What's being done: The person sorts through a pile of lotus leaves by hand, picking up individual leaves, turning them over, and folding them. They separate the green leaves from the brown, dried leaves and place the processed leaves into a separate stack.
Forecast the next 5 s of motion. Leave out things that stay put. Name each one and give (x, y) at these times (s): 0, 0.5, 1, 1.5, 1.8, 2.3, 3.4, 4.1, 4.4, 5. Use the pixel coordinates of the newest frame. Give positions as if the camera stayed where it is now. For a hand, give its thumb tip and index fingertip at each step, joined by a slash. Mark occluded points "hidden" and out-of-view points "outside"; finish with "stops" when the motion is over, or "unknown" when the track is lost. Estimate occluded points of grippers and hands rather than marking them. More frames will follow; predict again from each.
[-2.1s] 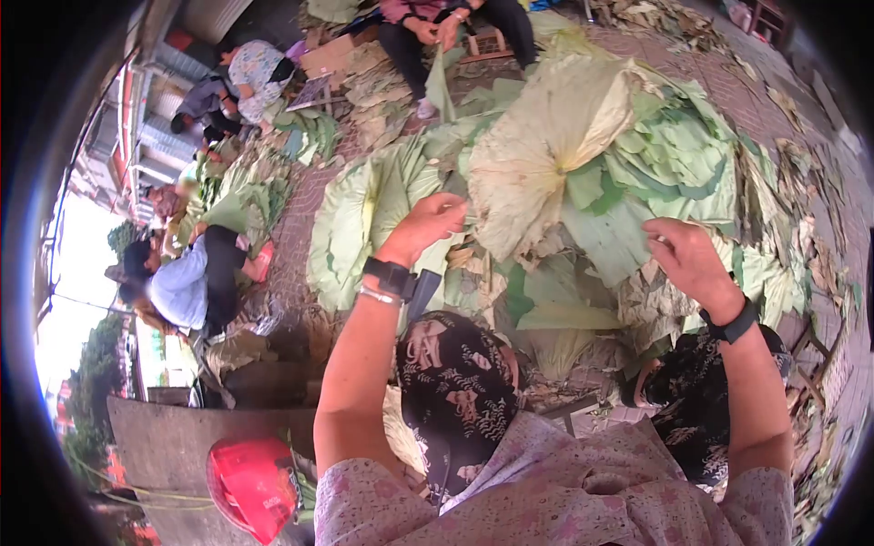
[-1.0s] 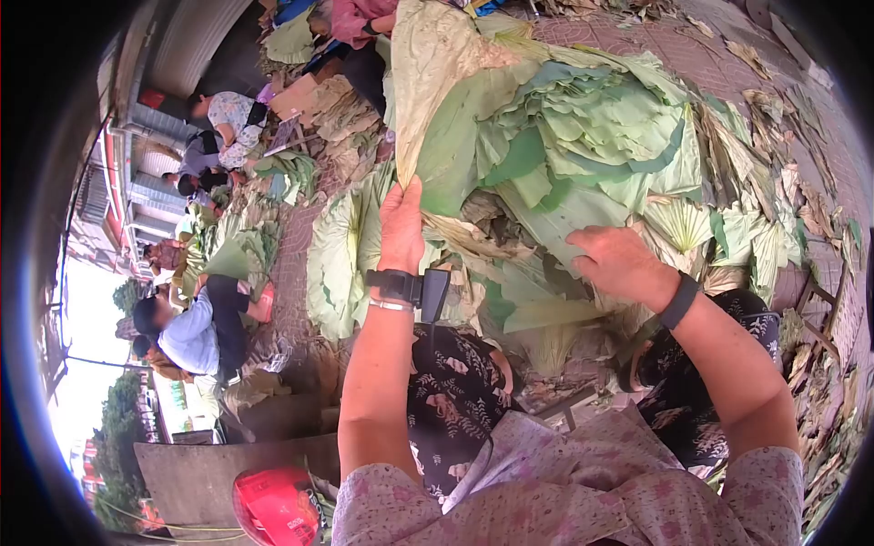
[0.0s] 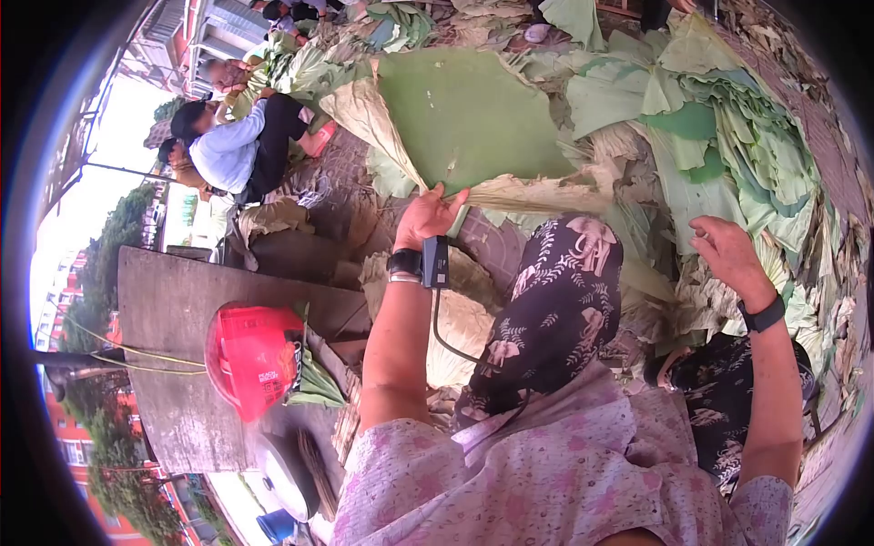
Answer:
dried tan and green lotus leaf: (467, 132) (384, 181) (401, 225) (436, 318) (434, 321) (421, 320) (423, 312) (417, 297) (434, 305) (438, 270)
left hand: (435, 181)/(444, 174) (370, 228)/(379, 220) (364, 274)/(364, 267) (433, 373)/(418, 357) (447, 356)/(438, 349) (398, 343)/(399, 334) (437, 301)/(413, 293) (417, 280)/(388, 276) (425, 280)/(401, 285) (438, 259)/(426, 252)
right hand: (698, 242)/(698, 226) (691, 249)/(690, 233) (692, 258)/(689, 241) (685, 262)/(682, 248) (686, 269)/(682, 256) (680, 273)/(676, 261) (674, 278)/(670, 266) (667, 281)/(662, 271) (659, 279)/(653, 267) (673, 266)/(675, 259)

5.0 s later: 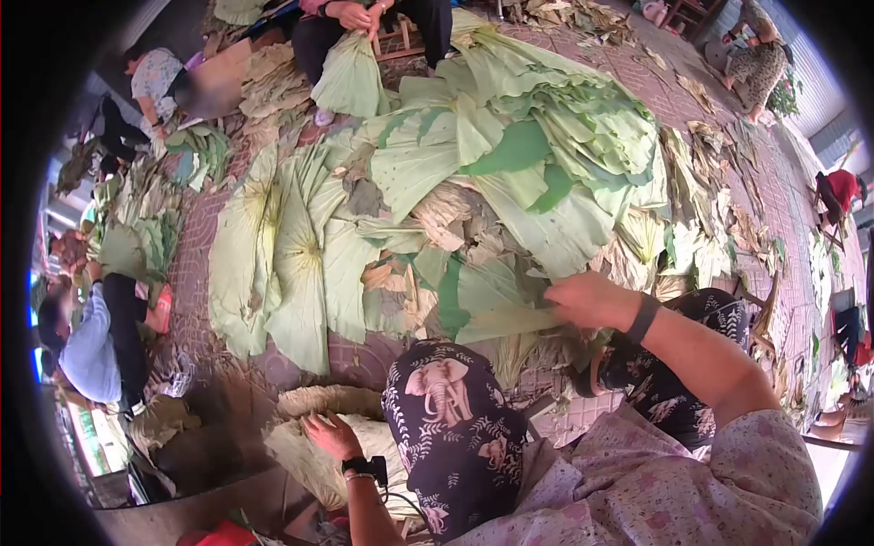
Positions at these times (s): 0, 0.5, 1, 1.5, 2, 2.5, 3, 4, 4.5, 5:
large pale green lotus leaf: (590, 134) (590, 134) (590, 134) (590, 134) (590, 134) (590, 134) (618, 149) (635, 143) (597, 195) (595, 213)
left hand: (326, 412)/(312, 411) (406, 175)/(402, 164) (553, 94)/(496, 94) (538, 90)/(521, 92) (541, 105)/(535, 107) (553, 110)/(534, 107) (638, 121)/(636, 117) (657, 212)/(660, 205) (540, 140)/(527, 162) (576, 223)/(573, 207)
right hand: (561, 312)/(559, 303) (603, 265)/(603, 257) (616, 286)/(612, 282) (613, 303)/(613, 286) (624, 279)/(620, 270) (627, 284)/(621, 278) (626, 301)/(620, 298) (680, 182)/(656, 179) (600, 299)/(598, 289) (650, 221)/(647, 195)

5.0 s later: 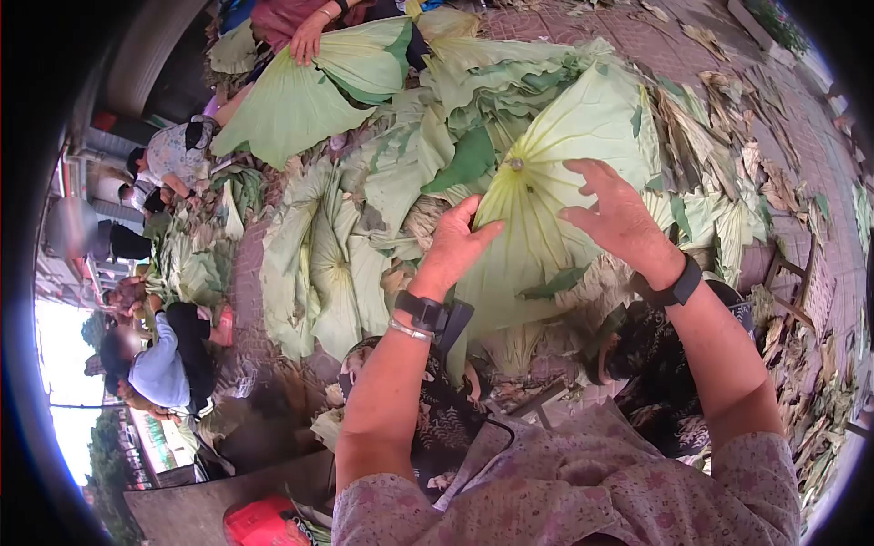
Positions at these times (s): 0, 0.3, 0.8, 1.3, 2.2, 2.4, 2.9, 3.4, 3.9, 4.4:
large pale green lotus leaf: (549, 205) (605, 202) (615, 204) (585, 270) (271, 192) (252, 233) (289, 268) stops
left hand: (501, 227)/(500, 211) (520, 267)/(517, 243) (538, 280)/(537, 253) (524, 272)/(522, 248) (231, 255)/(254, 261) (272, 241)/(287, 250) (126, 421)/(103, 334) unknown
right hand: (567, 214)/(567, 185) (560, 220)/(559, 197) (560, 237)/(554, 228) (584, 231)/(581, 227) (538, 216)/(519, 192) (534, 229)/(517, 208) (534, 269)/(523, 254) (551, 283)/(549, 266) (576, 274)/(581, 260) (580, 241)/(588, 233)

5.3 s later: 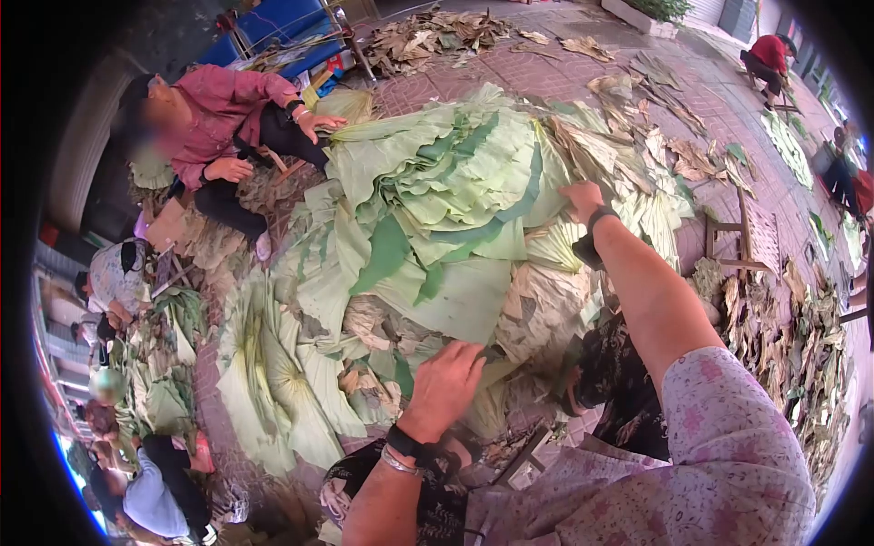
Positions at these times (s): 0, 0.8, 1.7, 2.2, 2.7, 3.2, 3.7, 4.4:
folded pale green lotus leaf: (328, 273) (328, 273) (328, 273) (328, 273) (328, 273) (328, 273) (310, 279) (304, 281)
flat gray-green lotus leaf: (462, 298) (462, 298) (446, 302) (428, 288) (414, 269) (425, 287) (425, 302) (438, 301)
left hand: (480, 362)/(478, 350) (479, 374)/(470, 359) (400, 292)/(404, 290) (383, 281)/(390, 282) (375, 291)/(389, 292) (339, 298)/(358, 296) (341, 270)/(345, 262) (336, 258)/(338, 267)
right hand: (558, 187)/(564, 188) (481, 278)/(487, 252) (459, 281)/(463, 246) (468, 280)/(455, 277) (460, 240)/(444, 240) (474, 277)/(465, 278) (475, 291)/(473, 295) (479, 290)/(479, 293)

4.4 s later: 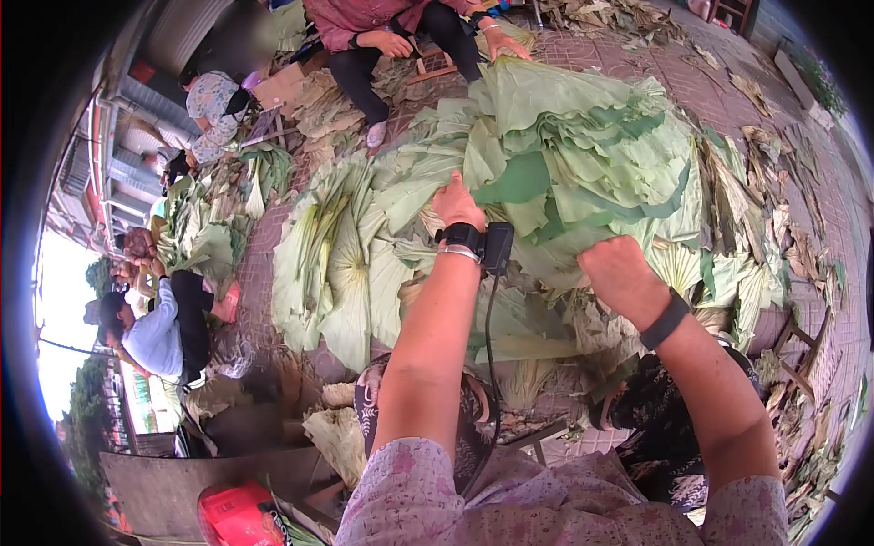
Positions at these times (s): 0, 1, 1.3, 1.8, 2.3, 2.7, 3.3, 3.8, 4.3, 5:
folded pale green lotus leaf: (421, 180) (499, 248) (533, 289) (529, 430) (347, 340) (343, 390) (240, 243) (295, 277) stops
flat gray-green lotus leaf: (553, 259) (587, 256) (561, 300) (561, 300) (561, 300) (561, 300) (561, 300) (543, 271) (559, 258) (569, 264)
left hand: (464, 172)/(460, 181) (490, 212)/(491, 222) (419, 244)/(416, 240) (301, 251)/(330, 198) (462, 249)/(491, 266) (329, 262)/(343, 258) (300, 253)/(309, 264) (411, 222)/(411, 226) (488, 164)/(480, 164) (508, 188)/(505, 184)
right hand: (598, 269)/(596, 272) (608, 311)/(602, 283) (587, 267)/(606, 231) (584, 225)/(573, 214) (533, 310)/(528, 278) (559, 254)/(547, 208) (557, 268)/(537, 239) (561, 297)/(563, 283) (573, 290)/(580, 280) (581, 297)/(587, 285)

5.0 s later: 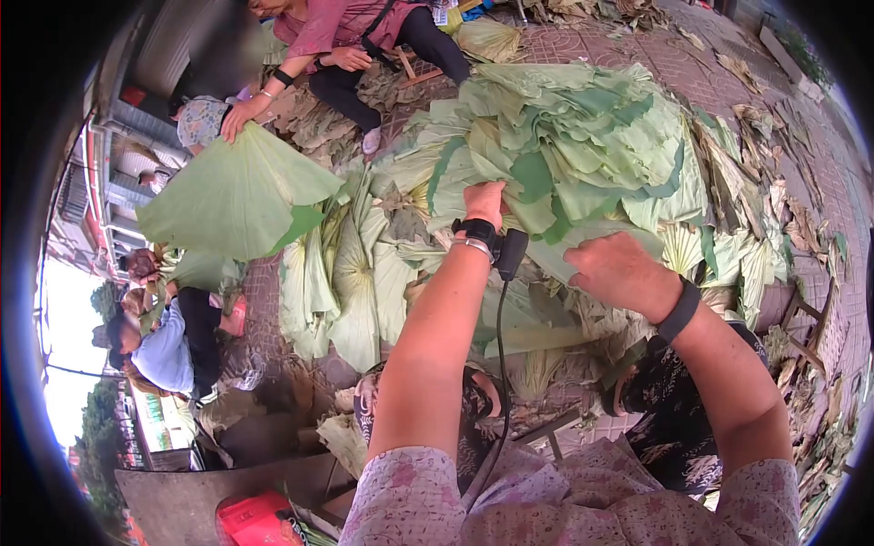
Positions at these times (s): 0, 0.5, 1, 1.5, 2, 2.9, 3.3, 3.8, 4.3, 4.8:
flat gray-green lotus leaf: (567, 250) (610, 250) (616, 258) (611, 260) (646, 277) (632, 293) stops
left hand: (503, 181)/(499, 178) (539, 216)/(538, 233) (558, 258)/(578, 267) (564, 260)/(575, 266) (597, 315)/(593, 315) (602, 435)/(603, 423) (584, 421)/(587, 409) (563, 408)/(570, 399) (573, 422)/(583, 406) (572, 428)/(582, 412)
right hand: (581, 281)/(585, 268) (580, 303)/(581, 294) (551, 310)/(558, 302) (538, 307)/(543, 300) (655, 389)/(666, 376) (674, 464)/(711, 426) (677, 445)/(714, 397) (709, 423)/(740, 370) (723, 394)/(743, 369) (725, 393)/(744, 375)

